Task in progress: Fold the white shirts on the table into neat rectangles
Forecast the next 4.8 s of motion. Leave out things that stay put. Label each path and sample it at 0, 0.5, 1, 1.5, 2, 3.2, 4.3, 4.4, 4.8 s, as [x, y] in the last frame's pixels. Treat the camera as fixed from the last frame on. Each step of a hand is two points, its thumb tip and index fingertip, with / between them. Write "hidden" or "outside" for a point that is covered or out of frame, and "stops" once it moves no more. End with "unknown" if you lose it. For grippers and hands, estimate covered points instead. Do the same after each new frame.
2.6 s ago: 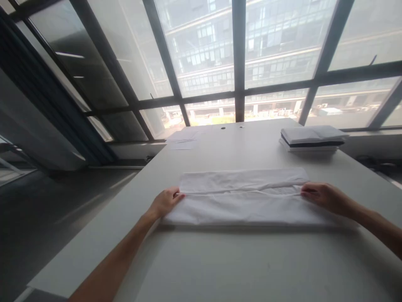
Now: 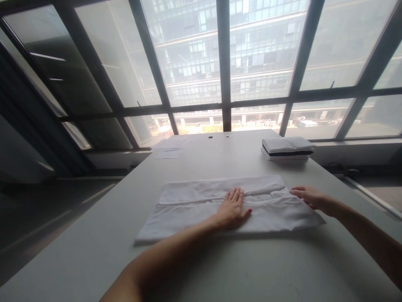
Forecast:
white shirt: [223, 204] [225, 206] [211, 208] [209, 206] stops
left hand: [253, 210]/[244, 192] [253, 211]/[248, 194] [232, 173]/[237, 174] [241, 195]/[236, 181] [238, 196]/[236, 183] [240, 196]/[236, 183] [257, 222]/[256, 203] [255, 217]/[254, 201] [238, 190]/[239, 182]
right hand: [287, 191]/[289, 195] [285, 186]/[276, 184] [245, 182]/[245, 177] [244, 169]/[243, 174] [242, 176]/[241, 173] [269, 232]/[249, 221] [241, 184]/[240, 177] [242, 182]/[241, 175] [244, 202]/[234, 191]

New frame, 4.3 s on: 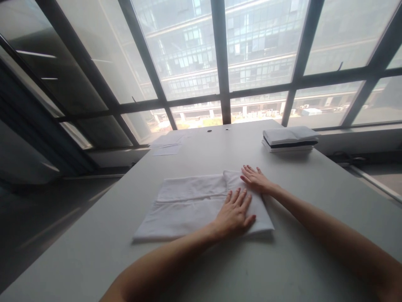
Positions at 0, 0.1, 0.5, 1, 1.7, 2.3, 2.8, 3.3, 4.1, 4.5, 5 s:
white shirt: [206, 204] [206, 204] [206, 204] [206, 204] [206, 204] [206, 204] [206, 204] [204, 207] [217, 205] [222, 202] [223, 203]
left hand: [257, 218]/[256, 198] [255, 213]/[254, 196] [238, 184]/[238, 176] [239, 185]/[239, 176] [227, 176]/[226, 169] [199, 186]/[201, 178] [158, 192]/[155, 193] [159, 192]/[155, 201] [194, 178]/[197, 171] [215, 186]/[216, 183] [220, 198]/[220, 185]
right hand: [241, 178]/[240, 171] [242, 177]/[241, 169] [243, 198]/[234, 187] [247, 200]/[239, 184] [244, 211]/[236, 195] [244, 213]/[235, 198] [245, 213]/[236, 199] unknown

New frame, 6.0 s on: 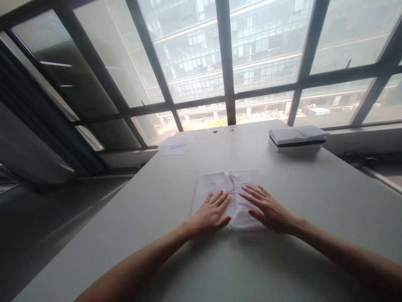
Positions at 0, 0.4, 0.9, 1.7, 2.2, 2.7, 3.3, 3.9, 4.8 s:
white shirt: [231, 200] [231, 200] [231, 200] [231, 200] [232, 199] [224, 198] [215, 200] [205, 204] [206, 203]
left hand: [232, 219]/[233, 197] [233, 227]/[234, 198] [227, 181]/[225, 173] [247, 202]/[241, 185] [233, 202]/[231, 188] [226, 206]/[226, 189] [224, 205]/[227, 192] [196, 179]/[199, 178] [222, 181]/[225, 172]

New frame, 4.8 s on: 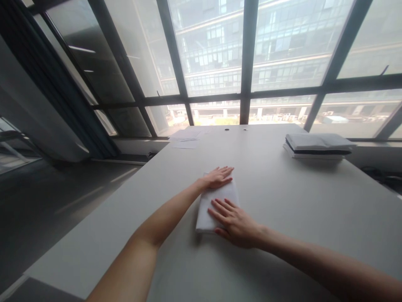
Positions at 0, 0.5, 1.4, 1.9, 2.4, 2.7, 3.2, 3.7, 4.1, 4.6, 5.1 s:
white shirt: [217, 200] [231, 192] [230, 189] [247, 192] [253, 191] [253, 195] [254, 193] [254, 192] [255, 191] [255, 191] [257, 186]
left hand: [233, 180]/[237, 171] [219, 172]/[216, 167] [221, 176]/[220, 168] [221, 178]/[221, 182] [221, 195]/[226, 185] [221, 189]/[225, 186] [224, 192]/[227, 183] [224, 188]/[227, 185] [230, 179]/[236, 176] [249, 198]/[246, 181] [242, 191]/[244, 180]
right hand: [215, 233]/[208, 210] [263, 195]/[250, 192] [234, 196]/[242, 181] [265, 179]/[257, 173] [238, 212]/[230, 203] [242, 193]/[233, 193] [237, 212]/[228, 205] [238, 210]/[227, 203] [242, 200]/[234, 197] [263, 181]/[262, 172] [275, 174]/[279, 178]

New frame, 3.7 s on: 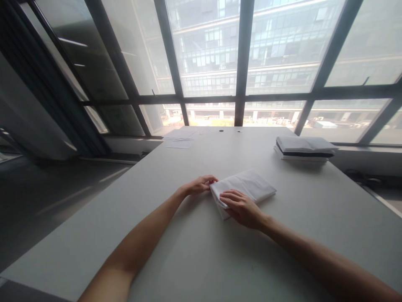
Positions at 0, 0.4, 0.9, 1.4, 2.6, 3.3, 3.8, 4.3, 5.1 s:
white shirt: [242, 191] [243, 190] [243, 190] [245, 186] [244, 180] [301, 139] [310, 131] [309, 133] [307, 137]
left hand: [214, 188]/[218, 185] [221, 179]/[227, 176] [239, 198]/[236, 182] [232, 191]/[235, 180] [227, 186]/[230, 177] [229, 188]/[235, 176] [228, 191]/[235, 179] [226, 189]/[233, 177] [235, 166]/[235, 161]
right hand: [227, 209]/[217, 201] [231, 198]/[223, 196] [252, 181]/[253, 172] [264, 175]/[268, 179] [255, 175]/[252, 175] [308, 140]/[307, 139] [311, 132]/[314, 130] unknown

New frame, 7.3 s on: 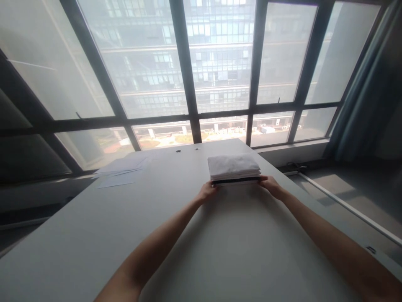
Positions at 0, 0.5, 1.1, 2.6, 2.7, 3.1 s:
white shirt: [233, 165] [177, 184] [175, 184] hidden [72, 225] [50, 253]
stack of folded white and dark shirts: [234, 177] [179, 198] [177, 197] [183, 194] stops
left hand: [220, 187]/[221, 184] [164, 208]/[165, 205] [155, 209]/[158, 202] unknown

